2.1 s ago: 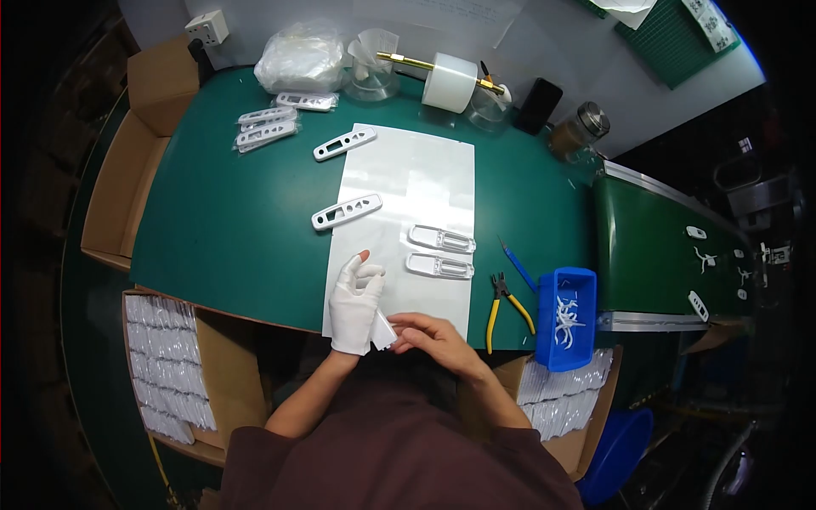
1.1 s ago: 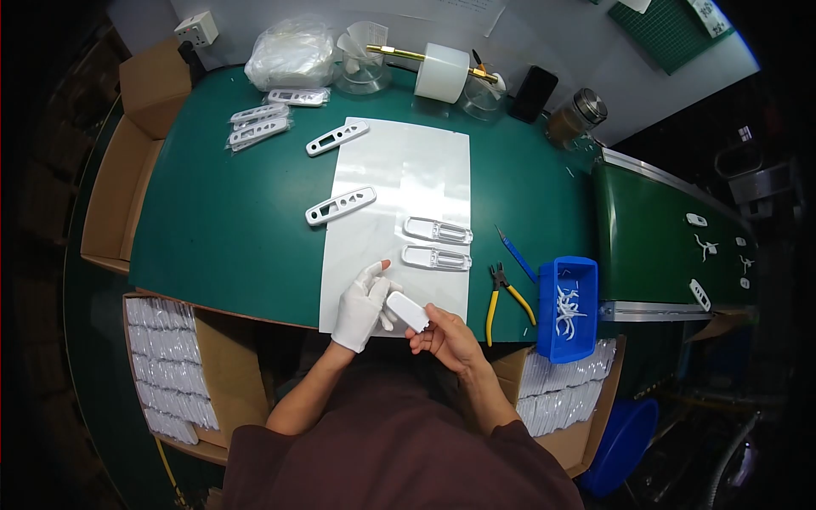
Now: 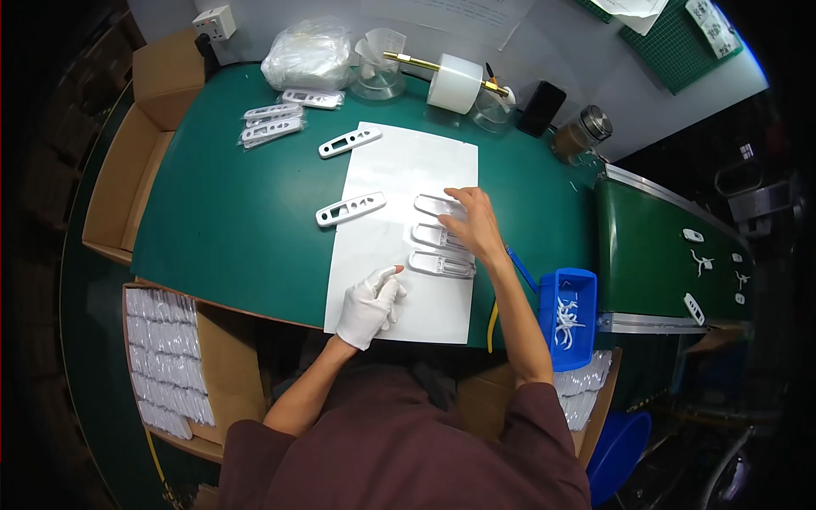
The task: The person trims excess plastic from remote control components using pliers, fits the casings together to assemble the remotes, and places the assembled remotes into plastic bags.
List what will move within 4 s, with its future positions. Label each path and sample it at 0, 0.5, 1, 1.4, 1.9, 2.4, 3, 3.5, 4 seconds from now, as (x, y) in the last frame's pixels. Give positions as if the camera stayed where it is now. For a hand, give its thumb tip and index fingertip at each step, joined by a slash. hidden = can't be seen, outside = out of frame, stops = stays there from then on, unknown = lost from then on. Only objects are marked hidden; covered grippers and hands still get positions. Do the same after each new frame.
small white battery cover: (435, 205) (432, 250) stops
white remote back casing: (441, 265) (443, 264) (446, 268) (440, 312) (436, 319) (437, 320) (439, 320) (439, 312) (425, 304)
white remote back casing: (441, 237) (441, 237) (441, 237) (441, 237) (437, 288) (443, 288) (438, 278) stops
left hand: (393, 284)/(401, 271) (411, 287)/(415, 258) (421, 271)/(427, 260) (413, 318)/(417, 317) (411, 327)/(413, 326) (410, 328)/(413, 325) (413, 325)/(414, 325) (413, 312)/(413, 303) (415, 293)/(410, 267)
right hand: (444, 219)/(448, 197) (460, 279)/(460, 258) (464, 281)/(460, 261) (458, 324)/(454, 304) (447, 300)/(446, 279) (446, 303)/(445, 280) (501, 260)/(504, 244) (509, 271)/(506, 262) (428, 294)/(422, 287)

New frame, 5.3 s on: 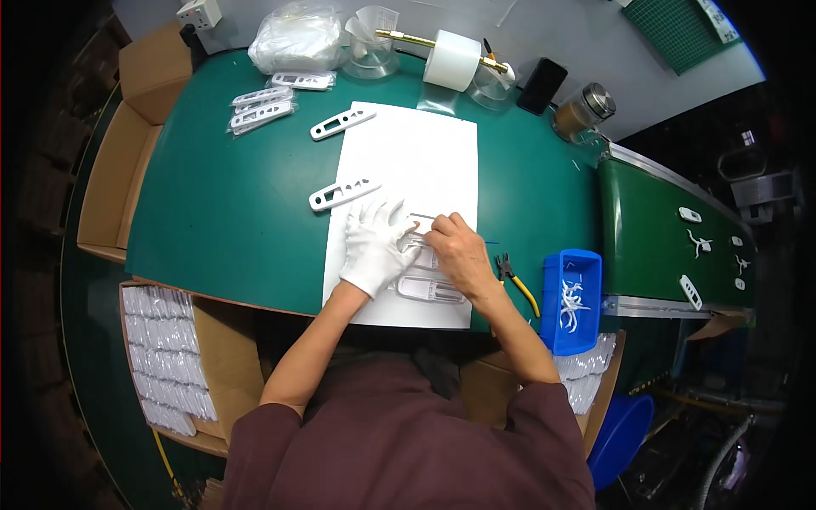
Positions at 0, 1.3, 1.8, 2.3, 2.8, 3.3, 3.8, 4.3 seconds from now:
white remote back casing: (430, 291) (424, 323) (417, 348) (405, 312) (389, 306) (367, 293) (384, 291) (399, 299)
white remote back casing: (427, 258) (427, 258) (427, 258) (427, 258) (434, 259) (418, 292) (441, 292) (415, 308)
blue craft knife: (477, 241) (514, 257) stops
left hand: (416, 248)/(415, 223) (412, 267)/(414, 259) (407, 268)/(411, 253) (405, 303)/(404, 278) (392, 291)/(381, 254) (363, 268)/(369, 253) (386, 271)/(390, 253) (407, 291)/(403, 269)
right hand: (436, 244)/(431, 240) (425, 342)/(436, 316) (424, 365)/(426, 339) (423, 323)/(423, 301) (449, 285)/(445, 269) (436, 311)/(430, 297) (442, 317)/(446, 298) (414, 326)/(414, 308)

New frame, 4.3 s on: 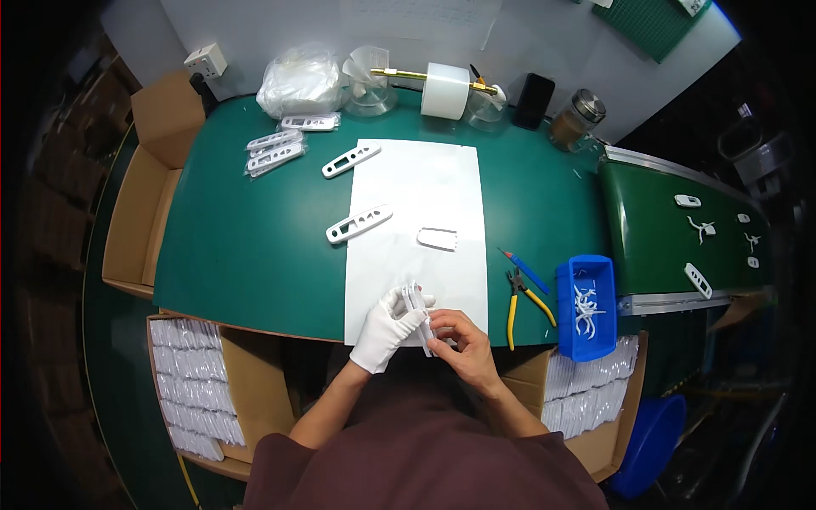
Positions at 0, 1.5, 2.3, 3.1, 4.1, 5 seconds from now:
white remote back casing: (413, 316) (376, 327) (395, 332) (574, 388) hidden hidden
white remote back casing: (423, 317) (380, 321) (401, 327) (581, 386) hidden hidden
white remote front panel: (699, 280) (699, 280) (699, 280) (699, 280) (699, 280) (664, 286)
left hand: (422, 310)/(417, 290) (369, 301)/(374, 300) (370, 294)/(376, 303) (539, 371)/(531, 341) (567, 354)/(596, 335) unknown
right hand: (431, 343)/(430, 326) (387, 347)/(386, 327) (408, 350)/(405, 331) (574, 397)/(580, 390) (629, 393)/(630, 391) (655, 291)/(670, 284)

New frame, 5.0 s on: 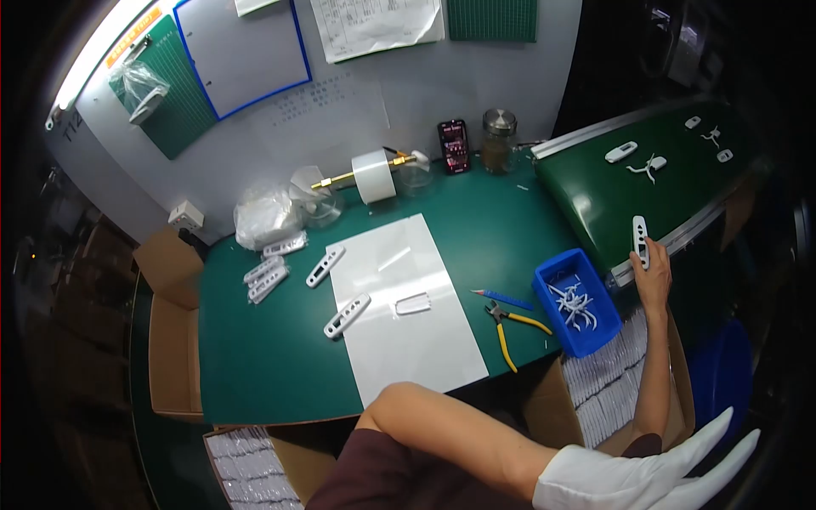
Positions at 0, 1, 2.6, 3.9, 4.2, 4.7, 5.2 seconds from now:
white remote front panel: (641, 242) (622, 249) stops

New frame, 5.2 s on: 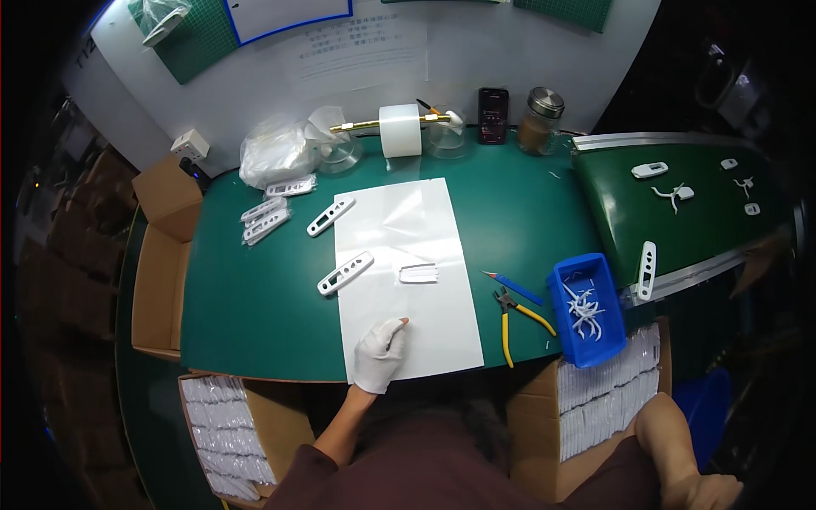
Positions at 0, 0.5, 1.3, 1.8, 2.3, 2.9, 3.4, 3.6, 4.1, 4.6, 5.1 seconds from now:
white wireless earbud: hidden hidden hidden (613, 327) outside (516, 461) hidden hidden hidden hidden hidden

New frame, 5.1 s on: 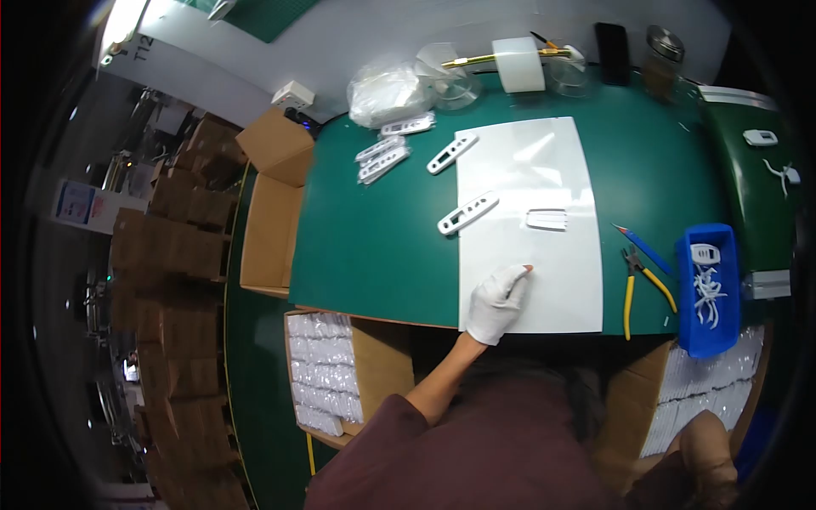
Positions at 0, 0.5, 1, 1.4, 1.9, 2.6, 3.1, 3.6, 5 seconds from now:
yellow-handled cutting pliers: (640, 280) (640, 280) (640, 280) (640, 280) (640, 280) (640, 280) (653, 294) (684, 311) hidden
white remote front panel: (705, 254) (705, 254) (705, 254) (705, 254) (699, 253) (626, 288) (623, 245) (671, 275) (673, 278)

